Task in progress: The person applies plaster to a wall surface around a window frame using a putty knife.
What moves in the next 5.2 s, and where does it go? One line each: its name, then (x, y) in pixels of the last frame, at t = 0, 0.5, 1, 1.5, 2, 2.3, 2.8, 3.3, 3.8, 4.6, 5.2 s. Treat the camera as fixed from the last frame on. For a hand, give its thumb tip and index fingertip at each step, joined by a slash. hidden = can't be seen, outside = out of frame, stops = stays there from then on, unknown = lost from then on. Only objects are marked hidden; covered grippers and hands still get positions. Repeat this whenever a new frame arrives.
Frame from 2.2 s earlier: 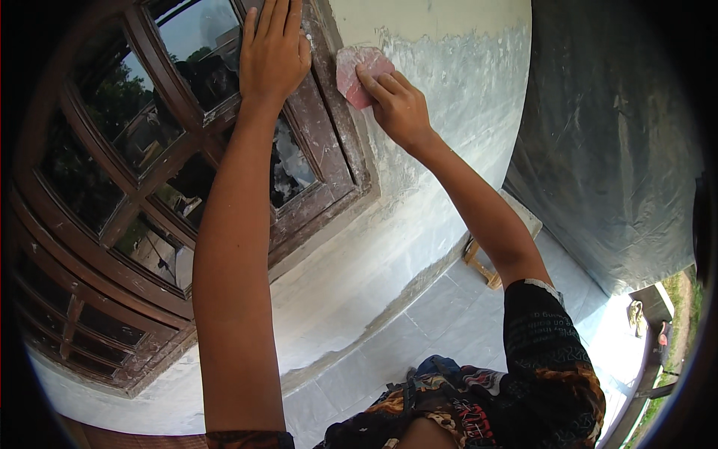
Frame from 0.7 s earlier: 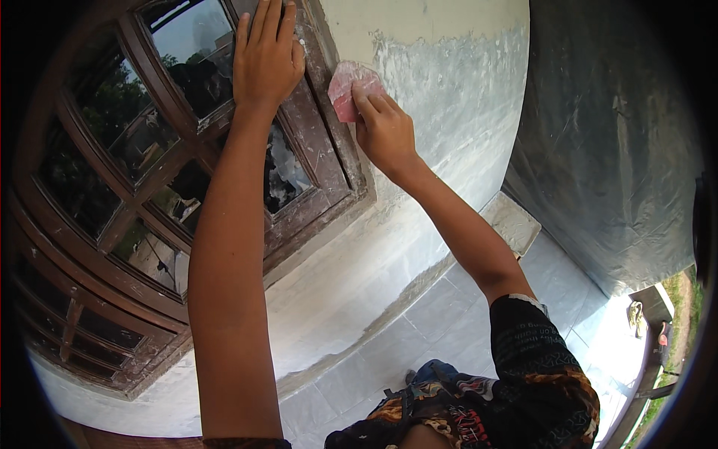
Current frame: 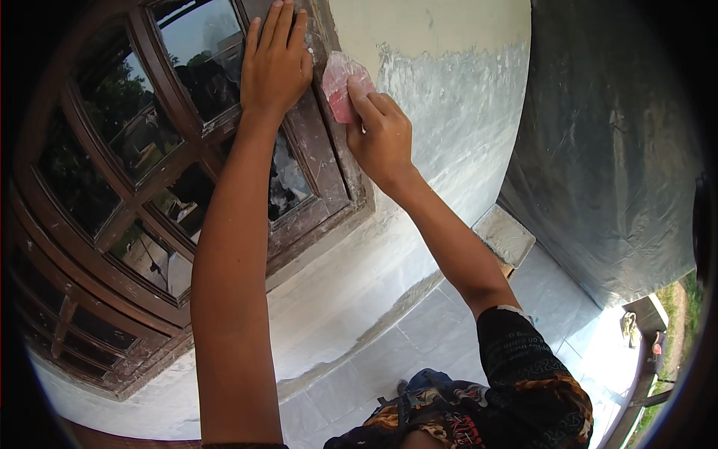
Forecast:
red plastic putty scraper: (346, 85) (371, 104) (373, 100) (370, 80) (370, 73) (343, 154) (342, 152) (349, 168) (335, 166) (376, 75) (341, 115)
right hand: (356, 112)/(349, 78) (380, 125)/(369, 92) (378, 127)/(373, 94) (376, 112)/(371, 75) (373, 106)/(370, 70) (356, 169)/(345, 137) (359, 160)/(348, 127) (361, 181)/(353, 148) (353, 179)/(341, 148) (372, 109)/(372, 78) (349, 142)/(342, 110)

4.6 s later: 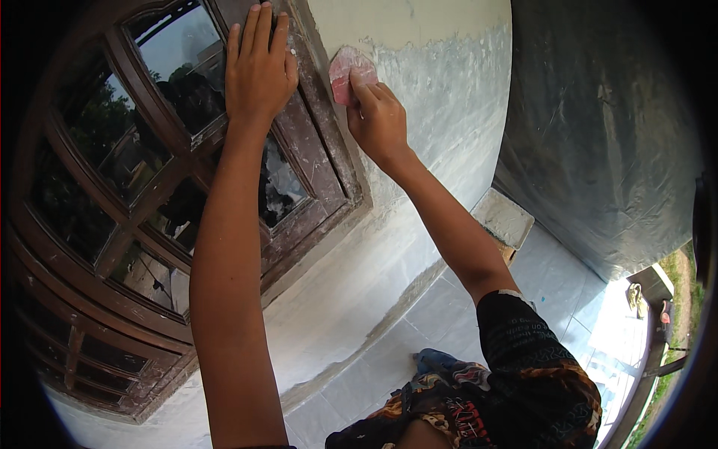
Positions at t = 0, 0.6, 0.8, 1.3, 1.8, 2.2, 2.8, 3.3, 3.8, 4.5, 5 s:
red plastic putty scraper: (351, 74) (320, 119) (361, 79) (357, 85) (353, 99) (316, 137) (354, 112) (350, 99) (352, 98) (313, 150) (320, 149)
left hand: (279, 52)/(278, 17) (288, 59)/(286, 24) (297, 59)/(298, 23) (294, 55)/(305, 22) (296, 60)/(296, 26) (288, 60)/(290, 27) (289, 60)/(294, 29) (288, 61)/(294, 30) (290, 60)/(293, 28) (286, 58)/(294, 30) (284, 58)/(293, 31)
right hand: (350, 109)/(347, 78) (331, 145)/(320, 114) (360, 113)/(359, 77) (355, 117)/(355, 88) (349, 131)/(353, 102) (323, 164)/(321, 140) (347, 143)/(351, 110) (347, 135)/(351, 100) (344, 136)/(346, 101) (325, 171)/(320, 138) (327, 174)/(323, 140)

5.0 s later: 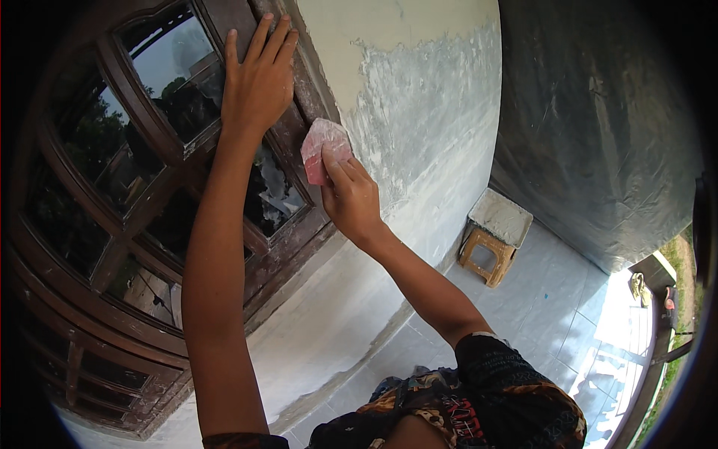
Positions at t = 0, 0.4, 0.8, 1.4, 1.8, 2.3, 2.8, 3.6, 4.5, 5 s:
red plastic putty scraper: (324, 150) (338, 114) (363, 89) (330, 140) (364, 87) (361, 81) (354, 87) (352, 105) (338, 134) (352, 132)
right hand: (332, 175)/(327, 141) (338, 149)/(336, 116) (355, 128)/(357, 94) (335, 172)/(331, 140) (362, 122)/(362, 90) (357, 119)/(358, 84) (358, 123)/(358, 90) (352, 145)/(353, 110) (343, 170)/(340, 136) (352, 166)/(352, 133)

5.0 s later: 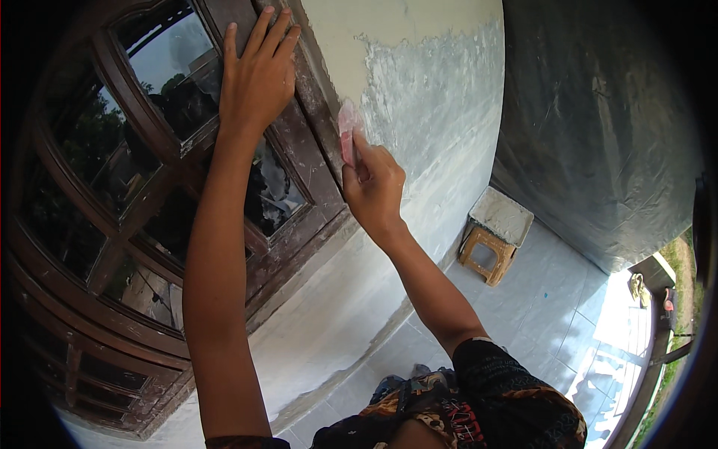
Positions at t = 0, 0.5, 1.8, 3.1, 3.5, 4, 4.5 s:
red plastic putty scraper: (350, 131) (360, 118) (312, 141) (339, 115) (369, 99) (357, 101) (335, 101)
right hand: (350, 166)/(349, 133) (351, 155)/(357, 129) (320, 168)/(319, 136) (341, 145)/(344, 124) (362, 128)/(367, 112) (352, 134)/(353, 122) (336, 129)/(336, 112)

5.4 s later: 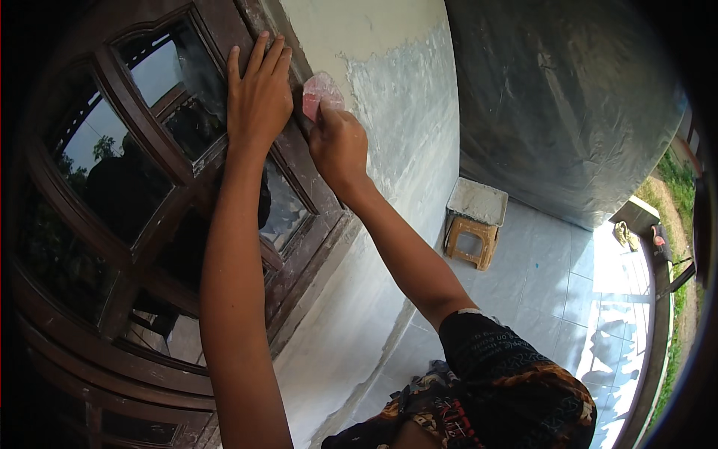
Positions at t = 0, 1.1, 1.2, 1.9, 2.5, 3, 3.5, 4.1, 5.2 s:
red plastic putty scraper: (321, 97) (330, 126) (342, 110) (320, 139) (308, 177) (311, 164) (313, 199) (458, 170) (519, 175)
right hand: (324, 124)/(324, 114) (337, 157)/(333, 126) (345, 142)/(345, 111) (324, 171)/(319, 144) (321, 197)/(312, 168) (322, 196)/(313, 164) (325, 226)/(319, 207) (469, 176)/(460, 177) (521, 178)/(519, 177)

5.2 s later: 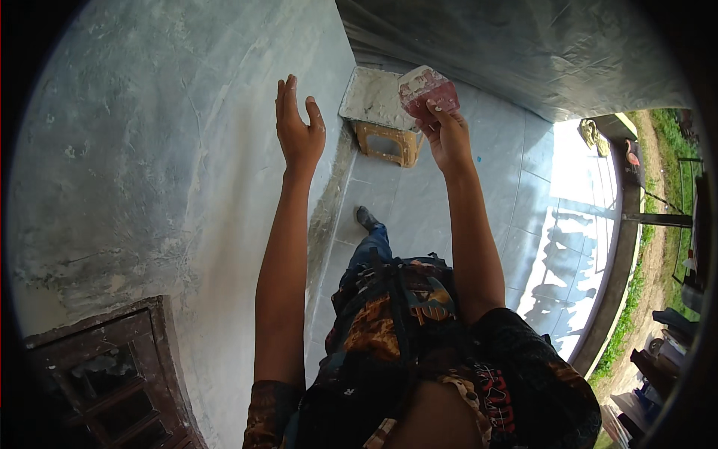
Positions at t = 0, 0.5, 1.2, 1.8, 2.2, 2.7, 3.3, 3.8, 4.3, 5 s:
red plastic putty scraper: (427, 95) (404, 87) (406, 113) (399, 124) (395, 135) (395, 130) (348, 105) (232, 175) (86, 205) (88, 234)
left hand: (311, 98)/(294, 77) (327, 93)/(319, 79) (346, 105)/(339, 97) (352, 125)/(344, 118) unknown
right hand: (431, 102)/(429, 97) (404, 87)/(404, 85) (411, 110)/(409, 107) (406, 125)/(401, 120) (401, 132)/(394, 129) (396, 127)/(393, 125) (355, 101)/(344, 100) (242, 174)/(228, 163) (98, 218)/(85, 200) (118, 227)/(82, 244)

